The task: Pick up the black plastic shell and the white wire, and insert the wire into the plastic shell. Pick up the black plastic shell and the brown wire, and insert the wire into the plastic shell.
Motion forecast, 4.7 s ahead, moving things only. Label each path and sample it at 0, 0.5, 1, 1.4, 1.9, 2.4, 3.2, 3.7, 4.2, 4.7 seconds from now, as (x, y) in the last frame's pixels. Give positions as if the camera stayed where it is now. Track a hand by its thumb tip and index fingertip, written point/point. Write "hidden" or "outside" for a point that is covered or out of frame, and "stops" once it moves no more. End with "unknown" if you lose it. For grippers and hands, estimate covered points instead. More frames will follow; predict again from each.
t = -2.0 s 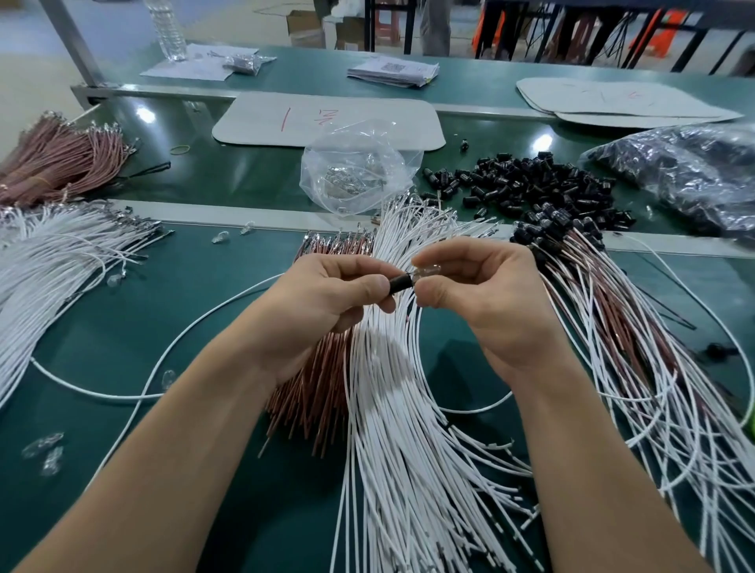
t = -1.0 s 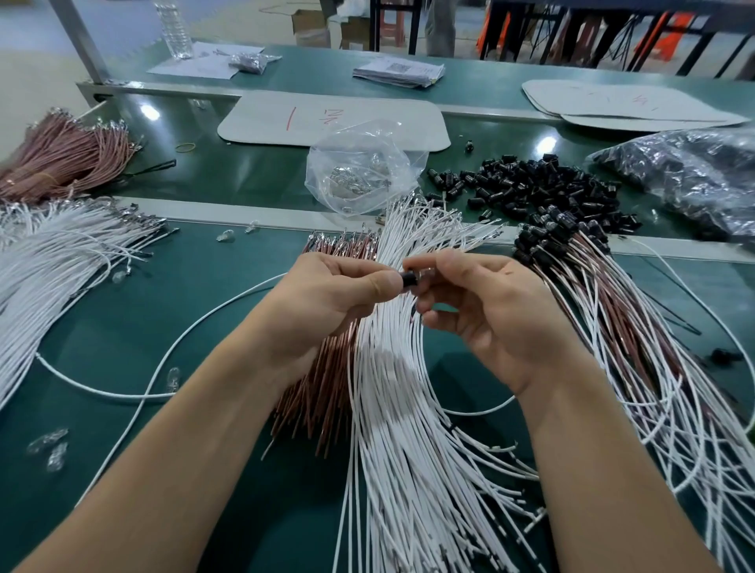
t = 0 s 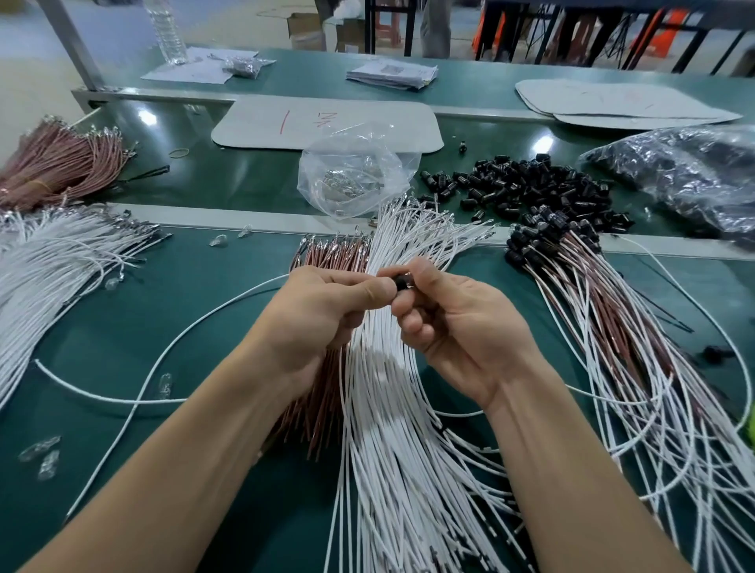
black plastic shell with bulb and two wires: (402, 282) (408, 268) (398, 265) (566, 204) (558, 232) hidden hidden hidden hidden hidden
white wire: (172, 344) (172, 344) (172, 344) (172, 344) (172, 344) (172, 344) (304, 213) (348, 271) (538, 242) (542, 233)
left hand: (398, 288)/(400, 301) (405, 268)/(394, 296) (389, 271)/(374, 299) (399, 292)/(411, 307) (365, 260)/(377, 271) (397, 322)/(391, 225) (309, 222)/(318, 210) (404, 274)/(415, 234) (398, 272)/(408, 263) (483, 178)/(456, 120)
right hand: (410, 258)/(379, 279) (405, 258)/(378, 275) (381, 285)/(369, 274) (574, 201)/(552, 197) (562, 243)/(562, 238) (391, 305)/(417, 321) (329, 317)/(334, 336) (372, 269)/(357, 281) (453, 237)/(448, 249) (459, 254)/(449, 267)

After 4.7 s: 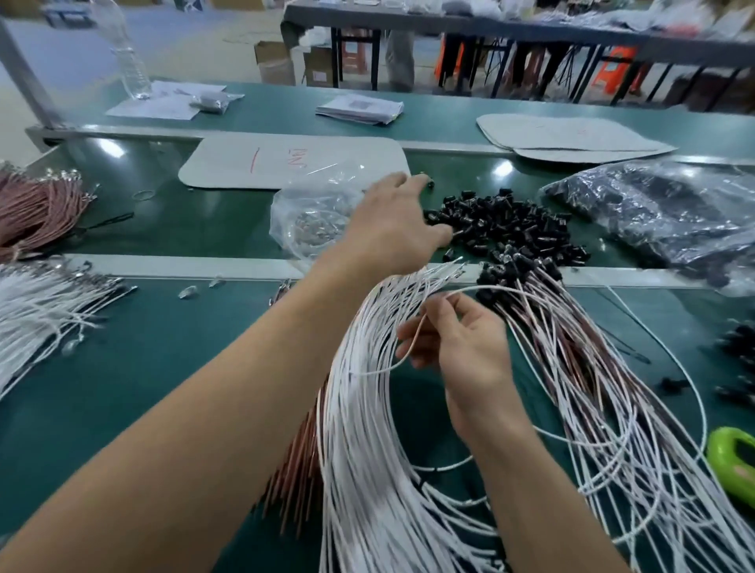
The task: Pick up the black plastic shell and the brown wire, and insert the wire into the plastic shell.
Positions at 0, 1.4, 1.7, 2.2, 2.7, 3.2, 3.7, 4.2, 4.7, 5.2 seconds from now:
white wire: (507, 289) (484, 301) (461, 318) (455, 320) (473, 309) (475, 310) (469, 321) (466, 294) (380, 342) (336, 308)
handful of black plastic shells: (448, 215) (268, 277) (242, 324) (227, 349) (198, 398) stops
black plastic shell: hidden hidden hidden (276, 330) (320, 358) (321, 356) (329, 365) (326, 361) (339, 357) (488, 281)
left hand: (450, 226)/(422, 170) (284, 275)/(282, 296) (279, 313)/(282, 312) (315, 335)/(305, 311) (342, 362)/(344, 335) (342, 358)/(346, 337) (354, 365)/(360, 344) (351, 363)/(355, 331) (339, 374)/(341, 313) (193, 312)/(218, 295)
right hand: (432, 301)/(423, 316) (425, 301)/(418, 314) (407, 309)/(395, 324) (419, 302)/(409, 314) (457, 285)/(446, 298) (455, 289)/(444, 298) (404, 302)/(401, 320) (379, 338)/(377, 333) (345, 362)/(342, 348) (498, 280)/(492, 278)

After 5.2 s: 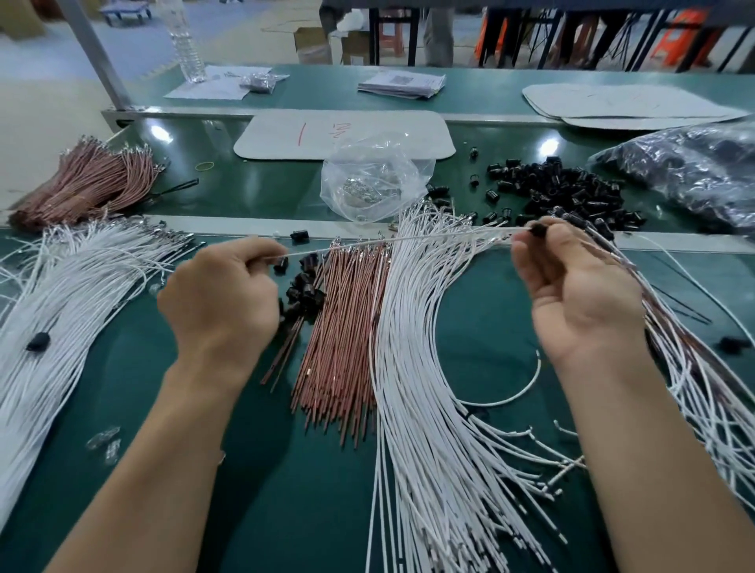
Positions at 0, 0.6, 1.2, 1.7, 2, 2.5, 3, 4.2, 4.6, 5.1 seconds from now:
white wire: (395, 239) (291, 325) (275, 278) (239, 305) (243, 305) (270, 317) (276, 317) (283, 314) (287, 314) (384, 303)
black plastic shell: (538, 229) (408, 290) (272, 213) (315, 227) (338, 241) (382, 277) (392, 285) (404, 287) (411, 287) (422, 275)
brown wire: hidden hidden hidden hidden (381, 292) (519, 219) (522, 228) (510, 252) (510, 253) (469, 256)
left hand: (260, 255)/(281, 241) (424, 311)/(413, 255) (279, 229)/(284, 221) (316, 245)/(319, 233) (338, 259)/(341, 247) (380, 289)/(389, 272) (389, 293)/(396, 272) (394, 279)/(403, 274) (405, 293)/(407, 274) (379, 289)/(385, 264)
right hand: (548, 229)/(542, 225) (414, 278)/(412, 278) (311, 335)/(377, 373) (346, 343)/(359, 336) (383, 341)/(390, 347) (453, 251)/(450, 256) (445, 251)/(445, 258) (427, 279)/(431, 278) (423, 283)/(428, 281) (427, 267)/(425, 272)

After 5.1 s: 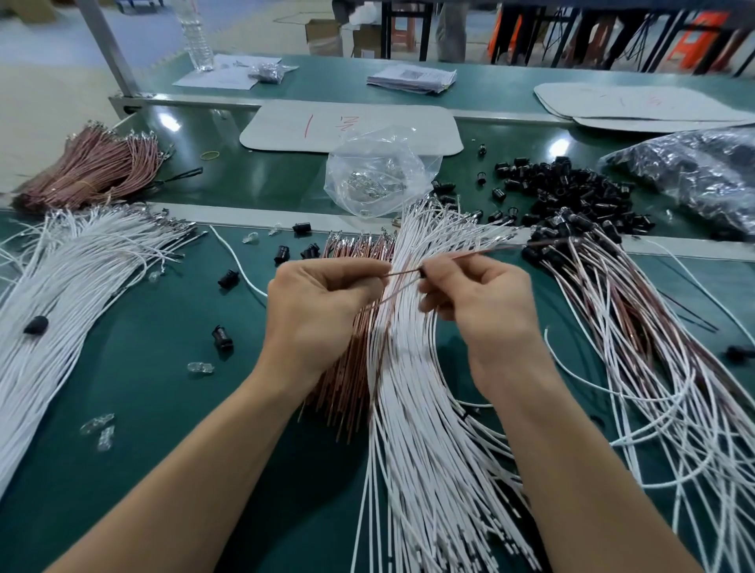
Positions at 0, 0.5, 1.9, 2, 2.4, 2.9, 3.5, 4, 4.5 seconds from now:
white wire: (383, 299) (414, 334) (377, 424) (378, 428) (378, 429) (377, 429) (374, 433) (373, 433) (365, 441)
black plastic shell: (423, 272) (519, 244) (394, 292) (397, 294) (393, 286) (394, 283) (388, 286) (391, 286) (381, 289)
brown wire: (472, 254) (450, 303) (400, 394) (398, 397) (398, 397) (399, 399) (395, 399) (396, 400) (390, 398)
left hand: (379, 285)/(386, 259) (384, 320)/(398, 322) (392, 285)/(388, 278) (395, 291)/(392, 279) (377, 272)/(392, 269) (373, 267)/(388, 257) (377, 272)/(381, 271) (380, 274)/(385, 270) (373, 271)/(379, 271)
right hand: (429, 264)/(426, 269) (524, 231)/(508, 235) (399, 300)/(390, 307) (395, 304)/(386, 314) (396, 304)/(385, 313) (399, 300)/(390, 323) (392, 303)/(383, 315) (394, 303)/(385, 316) (394, 289)/(394, 286)

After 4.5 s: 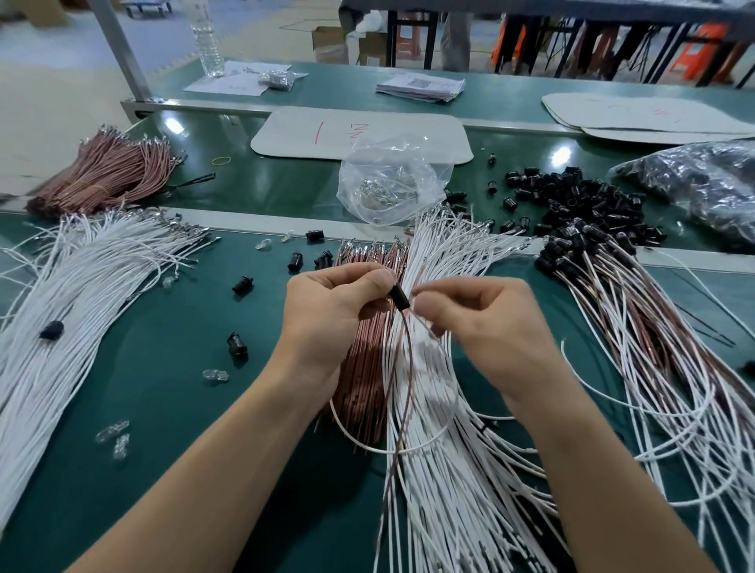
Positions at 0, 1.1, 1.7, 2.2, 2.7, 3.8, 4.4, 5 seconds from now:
white wire: (383, 451) (378, 444) (394, 482) (387, 479) (383, 482) (387, 485) (377, 487) (371, 490)
black plastic shell: (399, 298) (394, 298) (438, 343) (437, 336) (433, 333) (441, 341) (438, 340) (439, 349)
brown wire: (408, 408) (409, 400) (447, 450) (459, 445) (456, 442) (467, 441) (458, 442) (455, 447)
left hand: (391, 280)/(398, 280) (389, 278)/(389, 270) (434, 315)/(433, 311) (419, 306)/(430, 304) (421, 303)/(407, 258) (435, 317)/(422, 303) (428, 310)/(429, 298) (424, 314)/(428, 304)
right hand: (413, 299)/(413, 296) (374, 174)/(366, 181) (432, 300)/(430, 293) (441, 290)/(439, 283) (437, 292)/(432, 286) (436, 293)/(430, 289) (441, 291)/(438, 287) (441, 294)/(431, 287)

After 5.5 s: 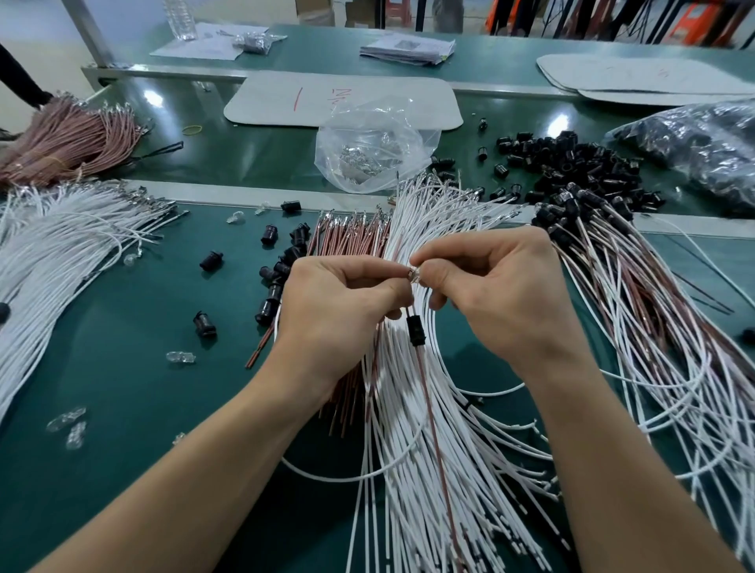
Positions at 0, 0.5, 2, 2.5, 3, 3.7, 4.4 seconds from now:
black plastic shell: (415, 330) (405, 335) (410, 331) (405, 334) (403, 336) (408, 311) (405, 327)
small clear bulb: (415, 273) (405, 278) (414, 274) (412, 273) (403, 262) (401, 275) (398, 273)
left hand: (407, 286)/(415, 272) (407, 287)/(406, 268) (411, 285)/(411, 269) (407, 281)/(412, 267) (402, 283)/(410, 283) (385, 262)/(393, 263) (393, 276)/(394, 271)
right hand: (422, 265)/(414, 258) (408, 274)/(402, 266) (414, 271)/(409, 260) (411, 267)/(416, 262) (402, 257)/(405, 261) (401, 288)/(405, 278) (398, 281)/(399, 277)

